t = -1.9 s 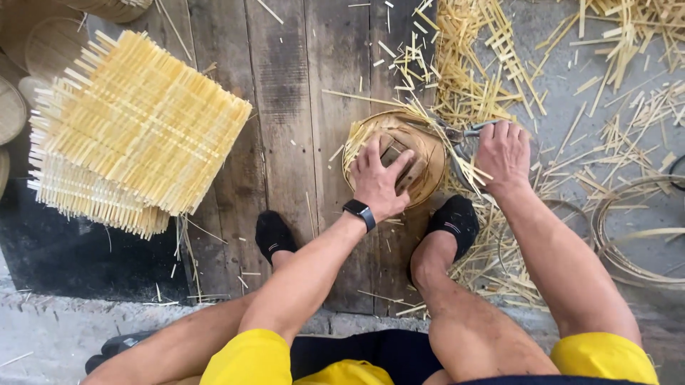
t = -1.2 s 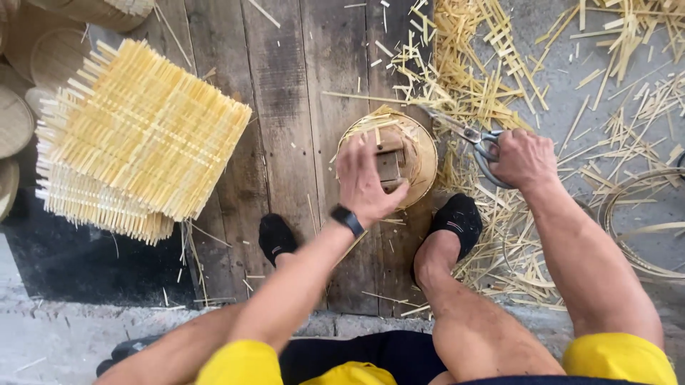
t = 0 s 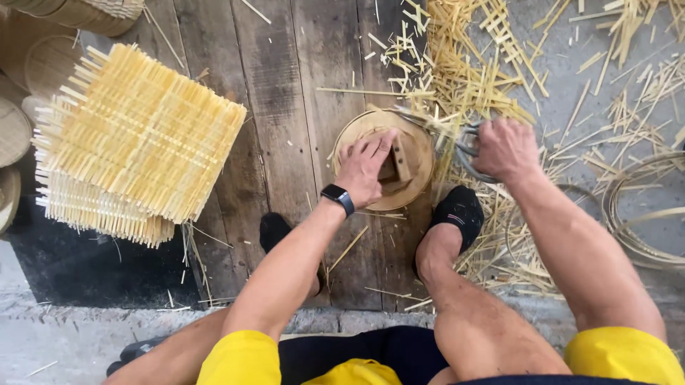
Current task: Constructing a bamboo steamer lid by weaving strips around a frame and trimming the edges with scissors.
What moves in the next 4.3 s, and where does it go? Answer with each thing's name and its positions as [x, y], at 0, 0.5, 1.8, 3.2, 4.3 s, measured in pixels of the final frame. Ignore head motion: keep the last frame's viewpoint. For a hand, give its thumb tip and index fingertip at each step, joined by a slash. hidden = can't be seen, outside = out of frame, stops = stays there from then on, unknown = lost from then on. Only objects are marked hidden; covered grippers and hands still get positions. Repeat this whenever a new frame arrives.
large metal scissors: [455, 137] [465, 139] [541, 130] stops
round wooden mold with block handle: [385, 160] [386, 162] [390, 171] [407, 160] [407, 165]
round woven bamboo lid: [383, 160] [382, 162] [390, 171] [391, 142] hidden
left hand: [370, 185]/[390, 129] [368, 180]/[405, 138] [346, 164]/[344, 158] [363, 158]/[368, 137] [385, 169]/[388, 174]
right hand: [480, 148]/[491, 138] [484, 148]/[488, 149] [432, 178]/[432, 181] [405, 177]/[425, 146] [444, 169]/[415, 163]

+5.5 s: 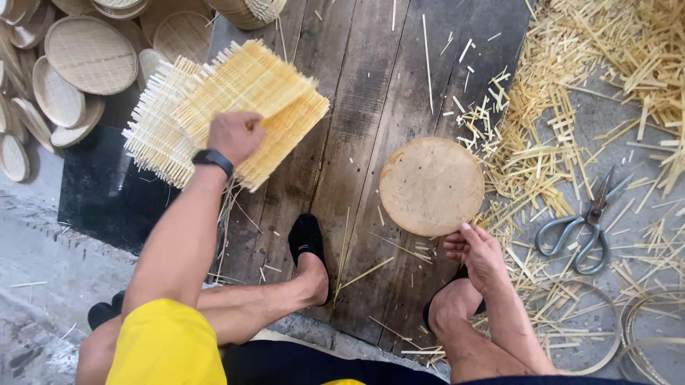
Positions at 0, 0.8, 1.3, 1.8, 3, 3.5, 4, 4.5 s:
square woven bamboo mat: [253, 107] [262, 105] [265, 104] [314, 69] [449, 177] [453, 182] [461, 173] [461, 173]
curved bamboo rim strip: [570, 329] [570, 329] [570, 329] [570, 329] [570, 329] [570, 329] [593, 324] outside
left hand: [258, 126]/[258, 129] [279, 173]/[240, 121] [237, 143]/[227, 142] [248, 64]/[238, 68] [411, 185]/[396, 170] [419, 233]/[418, 229] [439, 259]/[439, 263] [581, 255]/[590, 239]
right hand: [465, 225]/[455, 230] [468, 229]/[459, 233] [467, 230]/[459, 234] [508, 215]/[504, 213] [488, 201]/[496, 195] [504, 212]/[516, 208] [539, 341]/[541, 340] [627, 317]/[632, 304]

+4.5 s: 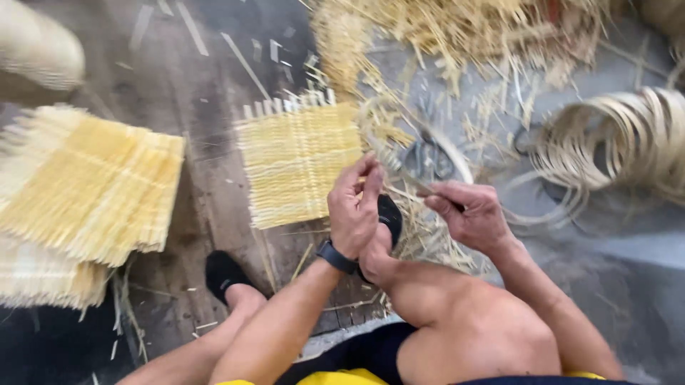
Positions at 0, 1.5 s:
curved bamboo rim strip: [413, 148] [318, 207]
left hand: [384, 176]/[386, 163] [192, 162]/[213, 170]
right hand: [429, 198]/[426, 188] [358, 126]/[340, 149]

